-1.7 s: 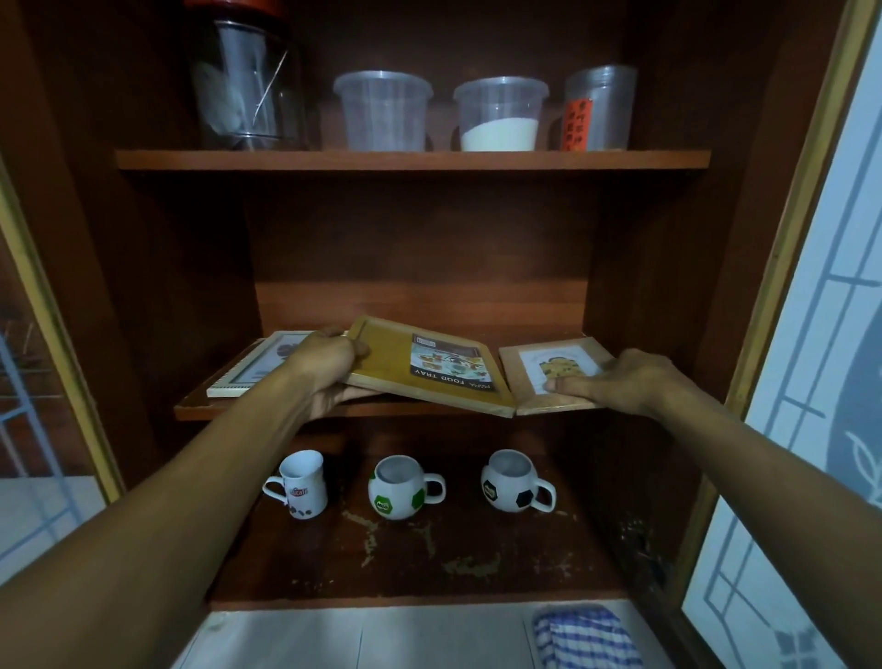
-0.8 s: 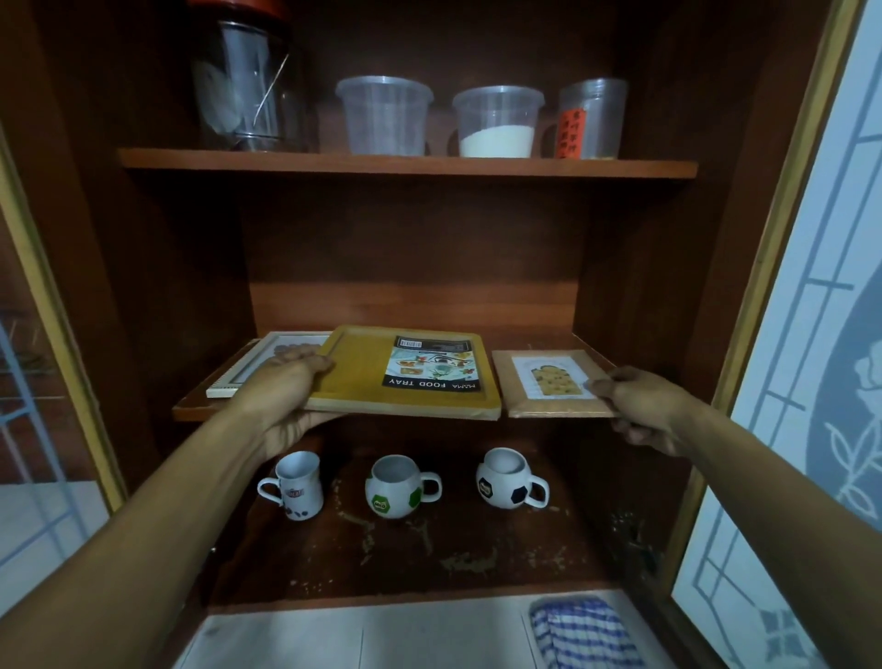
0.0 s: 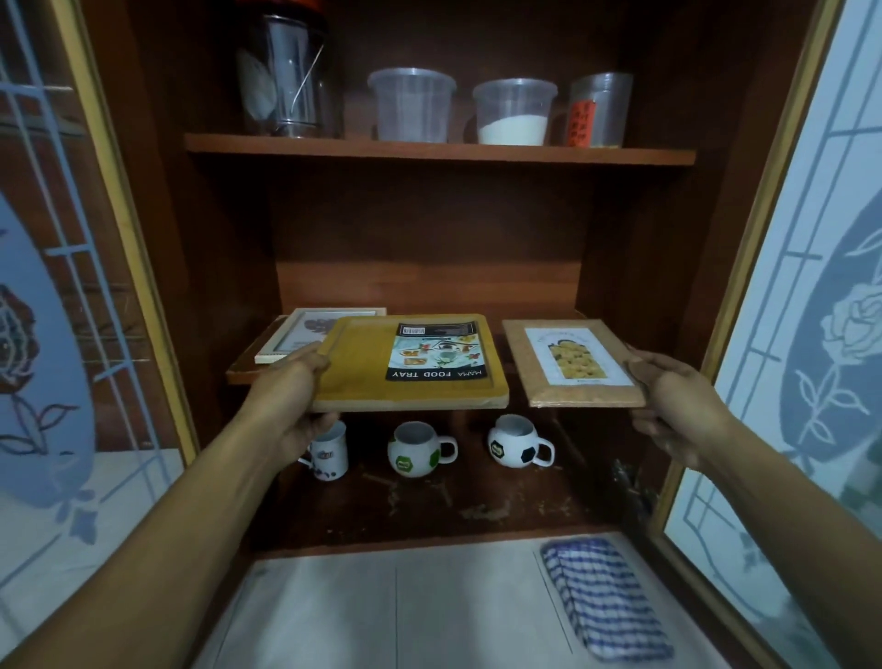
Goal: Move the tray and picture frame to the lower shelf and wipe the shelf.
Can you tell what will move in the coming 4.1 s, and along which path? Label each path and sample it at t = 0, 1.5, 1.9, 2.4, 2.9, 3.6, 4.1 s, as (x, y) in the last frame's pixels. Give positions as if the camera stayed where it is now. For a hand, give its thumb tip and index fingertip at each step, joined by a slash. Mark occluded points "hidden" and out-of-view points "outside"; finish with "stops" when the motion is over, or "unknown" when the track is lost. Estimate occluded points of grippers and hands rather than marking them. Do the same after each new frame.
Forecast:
yellow wooden food tray: (411, 361) outside hidden hidden hidden outside outside
brown picture frame with yellow print: (571, 361) outside hidden hidden hidden outside outside
left hand: (325, 356)/(330, 338) outside unknown
right hand: (630, 359)/(613, 354) outside unknown

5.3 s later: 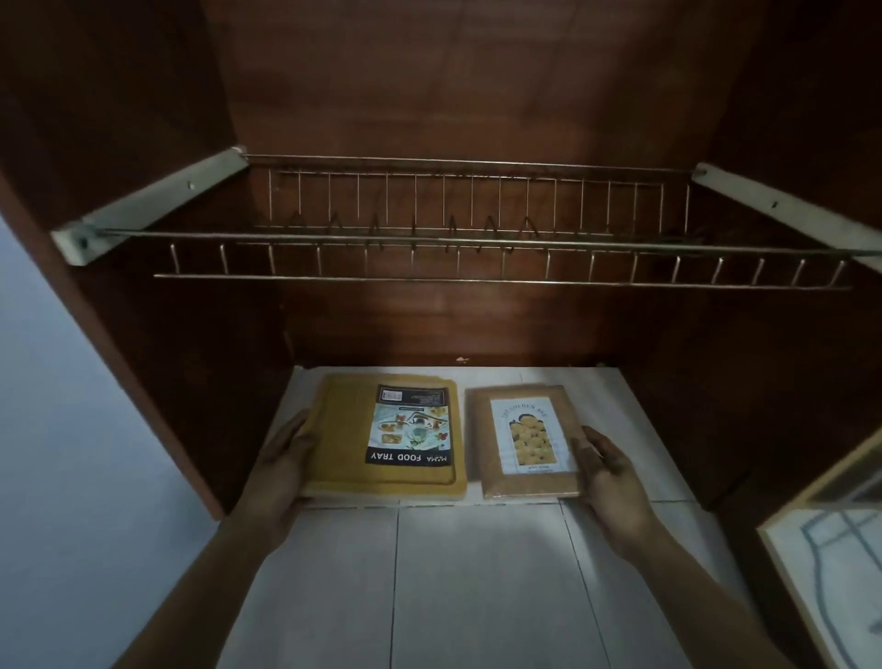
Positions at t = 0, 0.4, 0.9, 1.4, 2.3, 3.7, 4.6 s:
yellow wooden food tray: (386, 435) (378, 422) (377, 425) (378, 430) (380, 434) (372, 449) (372, 449)
brown picture frame with yellow print: (528, 440) (509, 422) (520, 426) stops
left hand: (312, 429)/(317, 405) (312, 414)/(315, 392) (310, 417)/(311, 392) (328, 431)/(322, 422) (321, 438)/(314, 433) (452, 516)/(446, 439) outside
right hand: (576, 438)/(566, 428) (550, 414)/(541, 408) (560, 422)/(553, 410) (557, 428)/(566, 443) (557, 456)/(571, 437) (515, 520)/(534, 431) outside

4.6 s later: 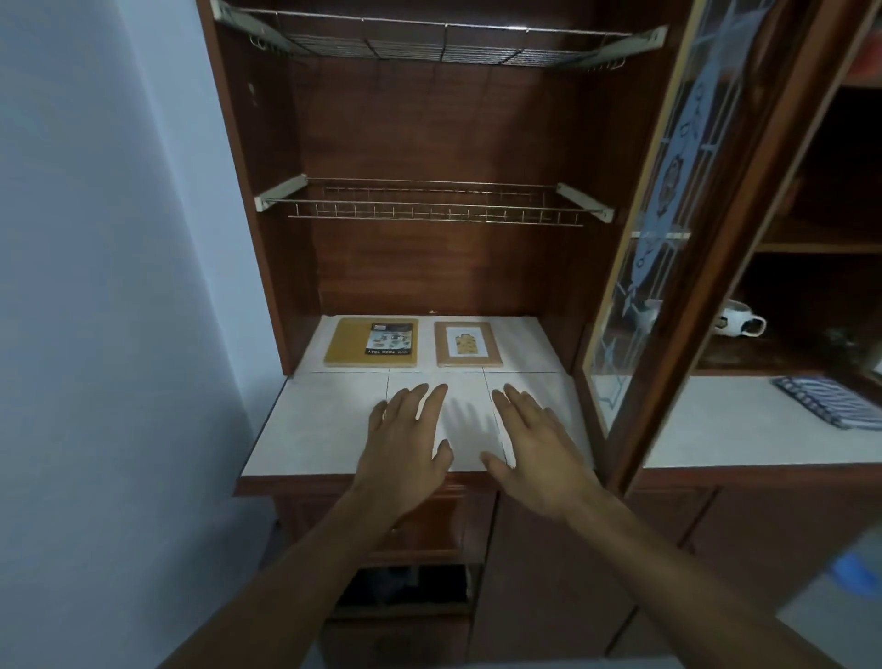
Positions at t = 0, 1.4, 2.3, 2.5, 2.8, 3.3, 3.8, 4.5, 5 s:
white picture frame with leaf and vase print: (661, 234) (661, 234) (661, 234) (661, 234) (661, 234) (645, 224) (634, 227) (655, 235) (671, 237)
left hand: (455, 434)/(443, 378) (834, 466)/(803, 398) (757, 303)/(743, 254) (735, 268)/(720, 227) (695, 232)/(679, 198) (646, 206)/(619, 204) (626, 216)/(600, 212) (645, 225)/(620, 211) (656, 226)/(631, 217)
right hand: (482, 445)/(496, 383) outside/(880, 401) (795, 315)/(788, 271) (771, 288)/(768, 247) (728, 243)/(723, 216) (676, 208)/(670, 216) (666, 219)/(662, 229) (692, 225)/(687, 236) (711, 228)/(705, 240)

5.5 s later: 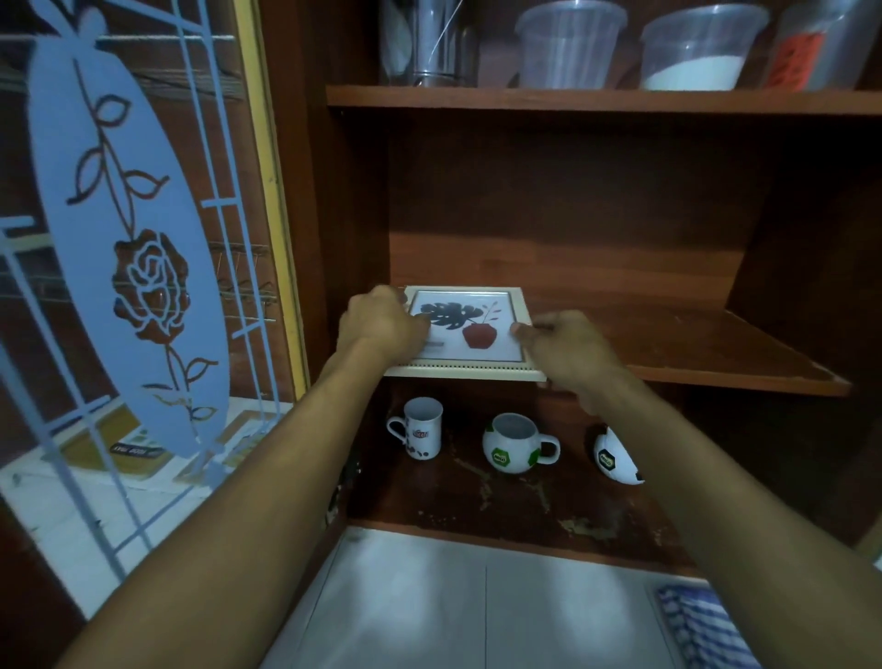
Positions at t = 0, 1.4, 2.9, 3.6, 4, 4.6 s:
white picture frame with leaf and vase print: (460, 330) outside outside outside outside (97, 564)
left hand: (422, 312)/(406, 298) outside unknown
right hand: (513, 321)/(504, 332) outside unknown

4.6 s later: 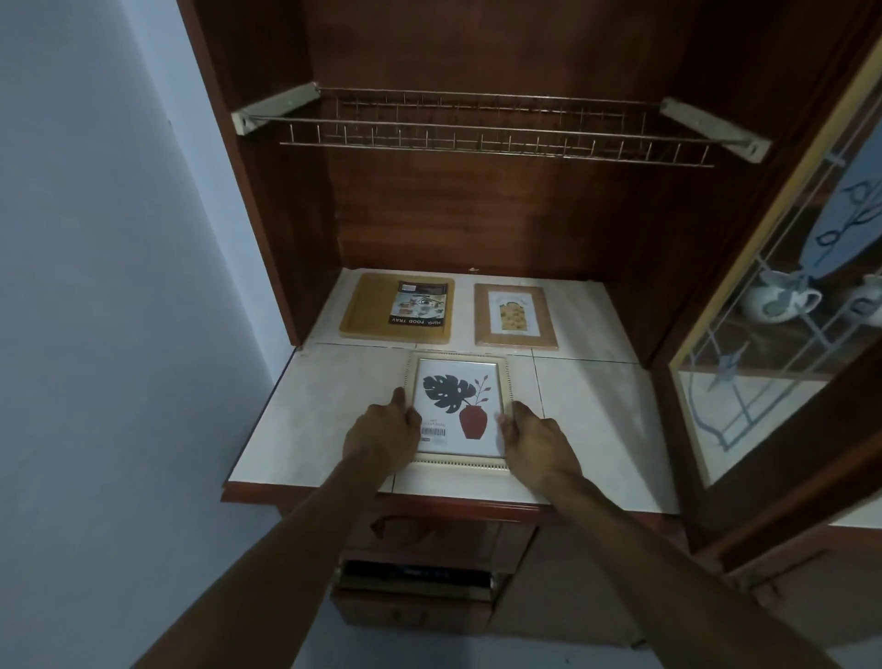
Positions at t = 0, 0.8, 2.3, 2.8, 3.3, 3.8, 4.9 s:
white picture frame with leaf and vase print: (458, 408) (455, 412) (434, 394) (434, 394) (434, 394) (434, 394) hidden
left hand: (416, 404)/(400, 388) (415, 407)/(396, 383) (745, 665)/(706, 526) outside outside outside outside
right hand: (495, 413)/(506, 418) (491, 416)/(508, 411) outside/(860, 554) outside outside outside outside

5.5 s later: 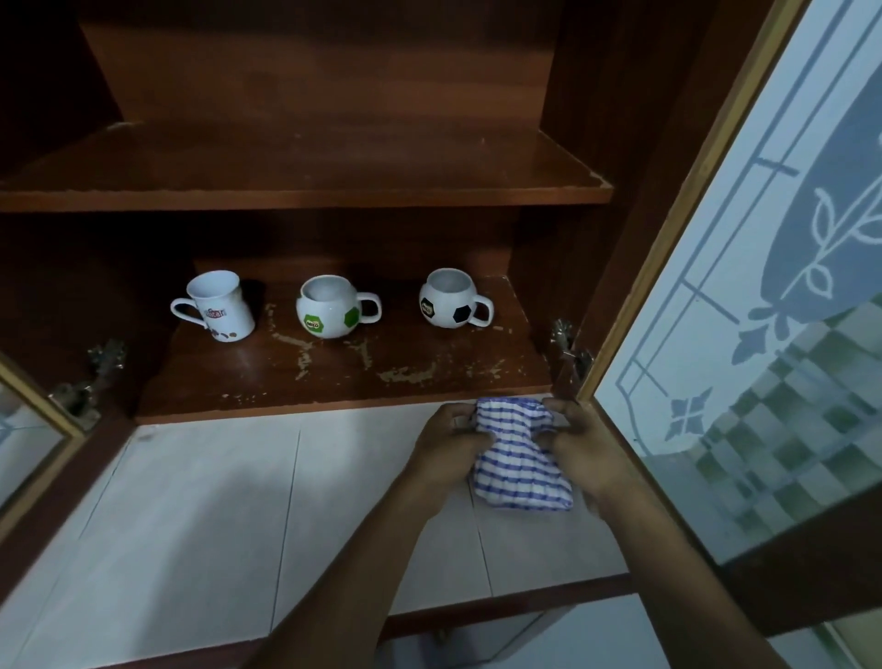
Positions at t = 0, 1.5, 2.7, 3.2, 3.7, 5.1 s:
blue and white checked cloth: (517, 454) (498, 70) hidden (334, 151) (242, 148) (109, 150)
left hand: (494, 436)/(486, 411) (295, 114)/(291, 86) (277, 152)/(268, 162) (234, 184)/(213, 176) (178, 206)/(146, 169) (119, 254)/(96, 188)
right hand: (536, 437)/(533, 413) (484, 45)/(485, 45) unknown

